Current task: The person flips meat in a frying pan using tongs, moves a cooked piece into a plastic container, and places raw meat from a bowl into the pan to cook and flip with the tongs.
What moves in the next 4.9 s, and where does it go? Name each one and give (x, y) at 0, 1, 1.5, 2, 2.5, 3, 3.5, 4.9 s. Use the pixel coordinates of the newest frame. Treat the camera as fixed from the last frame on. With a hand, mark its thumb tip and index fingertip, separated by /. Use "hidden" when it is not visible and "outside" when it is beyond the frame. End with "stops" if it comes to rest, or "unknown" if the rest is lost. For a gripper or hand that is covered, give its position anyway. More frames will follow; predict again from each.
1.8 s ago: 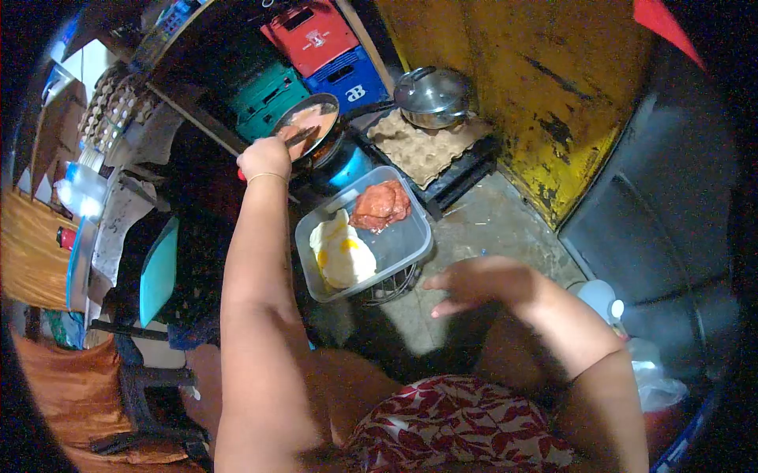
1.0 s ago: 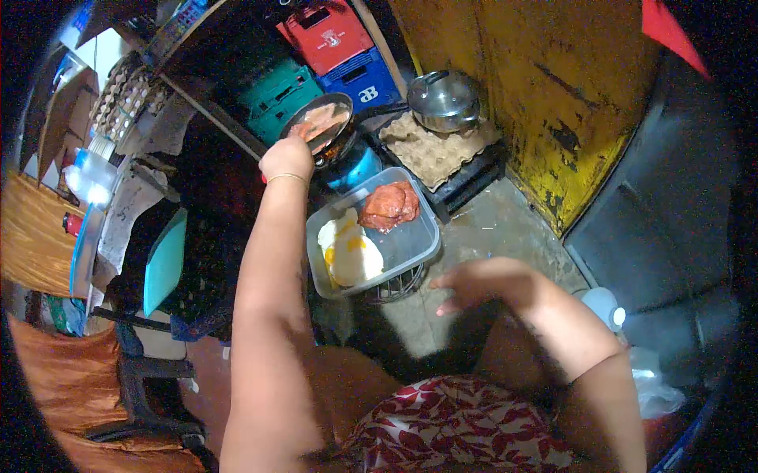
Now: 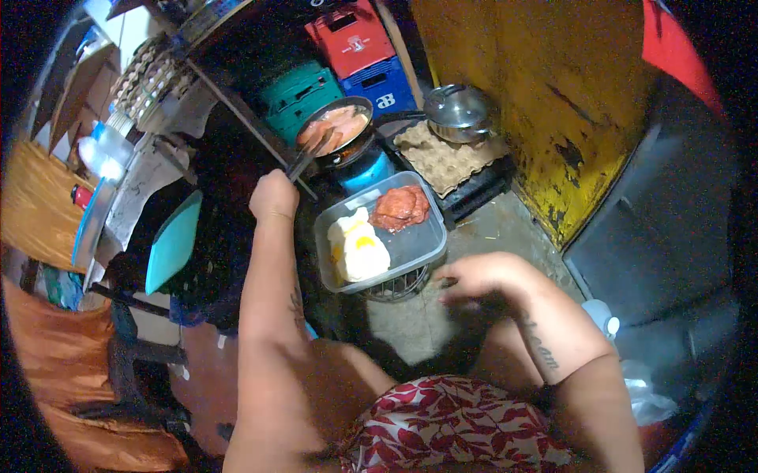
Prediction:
metal tongs with red handles: (301, 162) (315, 202) (309, 211) (288, 153) (293, 146) (273, 147) (288, 140) (318, 129)
browned meat slice: (310, 132) (310, 132) (310, 132) (310, 132) (308, 131) (305, 132) (311, 128) (328, 128)
left hand: (287, 186)/(282, 185) (315, 240)/(311, 238) (304, 249)/(298, 248) (279, 172)/(280, 172) (277, 153)/(277, 158) (248, 160)/(248, 157) (264, 147)/(263, 146) (294, 128)/(294, 132)
right hand: (442, 306)/(439, 280) (433, 324)/(436, 294) (423, 335)/(424, 301) (439, 322)/(435, 294) (438, 315)/(429, 289) (439, 317)/(428, 296) (440, 311)/(434, 286) (442, 310)/(434, 289)

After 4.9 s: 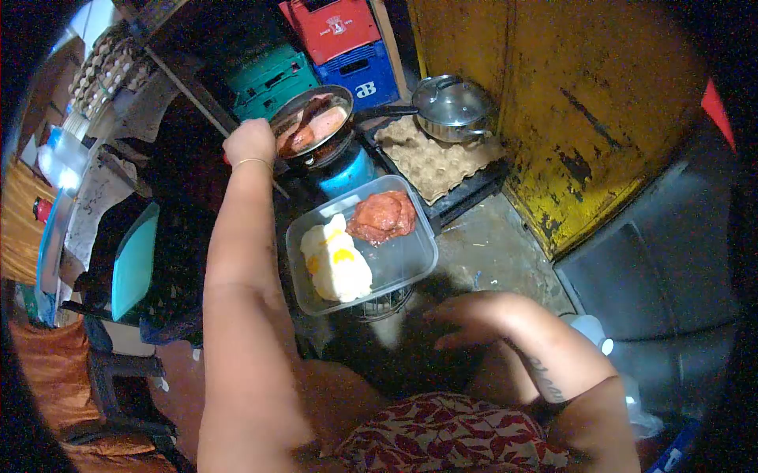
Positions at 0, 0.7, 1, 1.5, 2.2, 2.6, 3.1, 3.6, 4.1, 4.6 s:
metal tongs with red handles: (288, 128) (268, 139) (278, 135) (292, 128) (265, 145) (267, 148) (271, 158) (251, 165) (253, 159) (269, 146)
browned meat slice: (294, 125) (294, 125) (294, 125) (294, 125) (300, 140) (294, 141) (291, 138) (288, 137) (292, 127) (310, 115)
left hand: (259, 128)/(259, 132) (257, 154)/(250, 155) (263, 149)/(259, 148) (267, 134)/(267, 136) (234, 156)/(233, 155) (239, 152)/(238, 155) (246, 176)/(245, 180) (224, 201)/(225, 196) (225, 196)/(228, 190) (239, 182)/(243, 179)
right hand: (439, 351)/(427, 322) (439, 352)/(428, 320) (439, 349)/(427, 319) (441, 349)/(433, 316) (443, 349)/(435, 318) (439, 353)/(428, 318) (439, 364)/(431, 330) (444, 359)/(434, 321) (440, 356)/(435, 318) (439, 345)/(435, 308)

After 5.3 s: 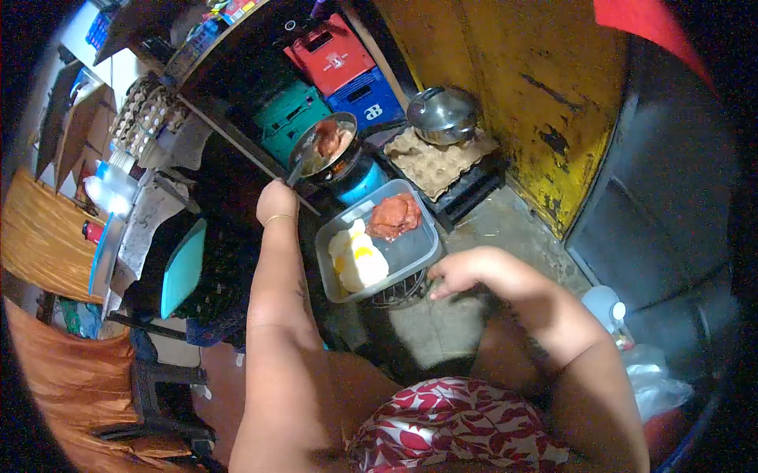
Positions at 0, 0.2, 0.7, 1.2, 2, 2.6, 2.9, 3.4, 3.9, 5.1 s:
metal tongs with red handles: (298, 167) (297, 163) (298, 163) (294, 169) (345, 238) (303, 266) (256, 326) (340, 264) (359, 253) (349, 253)
browned meat slice: (326, 137) (324, 131) (327, 136) (319, 140) (375, 205) (384, 220) (384, 220) (384, 220) stops
left hand: (285, 189)/(285, 188) (285, 186)/(284, 185) (283, 188)/(284, 188) (281, 196)/(279, 193) (323, 265)/(322, 263) (298, 305)/(288, 295) (265, 365)/(255, 355) (330, 289)/(326, 283) (341, 275)/(340, 270) (345, 283)/(336, 281)
right hand: (434, 301)/(434, 279) (433, 299)/(433, 277) (434, 302)/(434, 277) (434, 303)/(434, 279) (432, 314)/(432, 287) (434, 309)/(434, 284) (429, 320)/(432, 292) (425, 336)/(427, 305) (439, 330)/(438, 299) (434, 330)/(431, 303)

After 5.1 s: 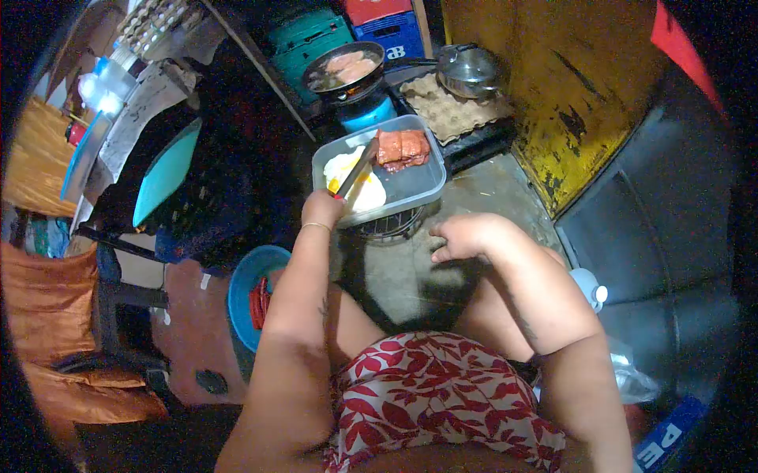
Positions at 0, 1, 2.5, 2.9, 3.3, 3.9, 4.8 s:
metal tongs with red handles: (354, 173) (253, 327) (270, 321) (267, 317) (256, 316) (222, 294) (265, 80)
raw pink meat slice: hidden (263, 289) (263, 289) (264, 286) (263, 287) (243, 259) (308, 61)
left hand: (344, 201)/(333, 200) (257, 355)/(253, 357) (274, 348)/(271, 346) (268, 346)/(264, 342) (251, 343)/(249, 341) (212, 336)/(209, 329) (245, 97)/(245, 96)
right hand: (437, 262)/(435, 236) (435, 256)/(438, 232) (436, 258)/(440, 234) (437, 258)/(442, 236) (439, 259)/(442, 233) (427, 262)/(427, 231) (454, 258)/(448, 227)

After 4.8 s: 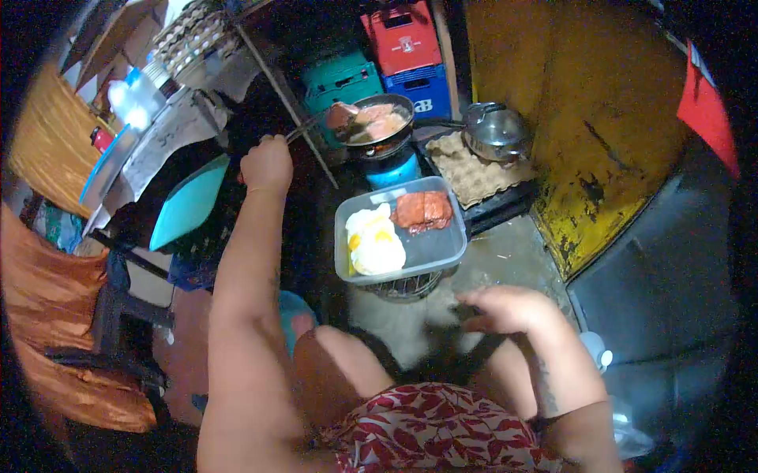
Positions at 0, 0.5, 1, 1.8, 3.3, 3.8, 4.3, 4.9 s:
metal tongs with red handles: (297, 132) (336, 136) (335, 130) (344, 127) (349, 138) (367, 133) (365, 122) (372, 120)
raw pink meat slice: (340, 115) (357, 129) (357, 131) (358, 130) stops
left hand: (276, 148)/(276, 146) (313, 142)/(311, 143) (309, 128)/(308, 130) (321, 130)/(318, 133) (325, 146)/(322, 150) (346, 139)/(344, 142) (344, 124)/(341, 127) (352, 124)/(350, 127)
right hand: (468, 330)/(464, 299) (465, 321)/(457, 291) (469, 318)/(463, 291) (470, 315)/(465, 285) (466, 310)/(461, 282) (468, 310)/(463, 282) (470, 305)/(466, 278) (467, 308)/(462, 284)

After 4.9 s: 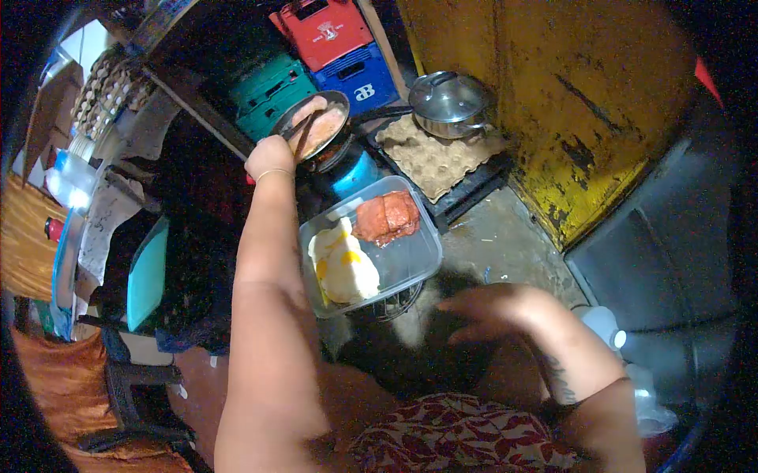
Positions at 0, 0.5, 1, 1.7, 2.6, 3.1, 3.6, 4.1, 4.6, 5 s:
metal tongs with red handles: (300, 135) (287, 135) (254, 175) (277, 418) (284, 409) (283, 407) (266, 408) (262, 406) (272, 419) (286, 420)
raw pink meat slice: (296, 360) (296, 360) (296, 360) (296, 360) (296, 360) (293, 364) (270, 373) (264, 375) (282, 391) (281, 406)
left hand: (276, 147)/(277, 150) (259, 141)/(261, 141) (250, 214)/(244, 210) (281, 440)/(276, 437) (288, 434)/(285, 431) (285, 430)/(282, 427) (266, 434)/(267, 433) (260, 436)/(262, 435) (272, 443)/(271, 441) (286, 441)/(285, 439)
right hand: (453, 344)/(444, 310) (453, 342)/(440, 309) (447, 337)/(447, 302) (451, 350)/(452, 317) (457, 343)/(457, 311) (451, 350)/(452, 317) (446, 358)/(451, 323) (438, 371)/(441, 330) (450, 357)/(447, 322) (443, 358)/(440, 326)

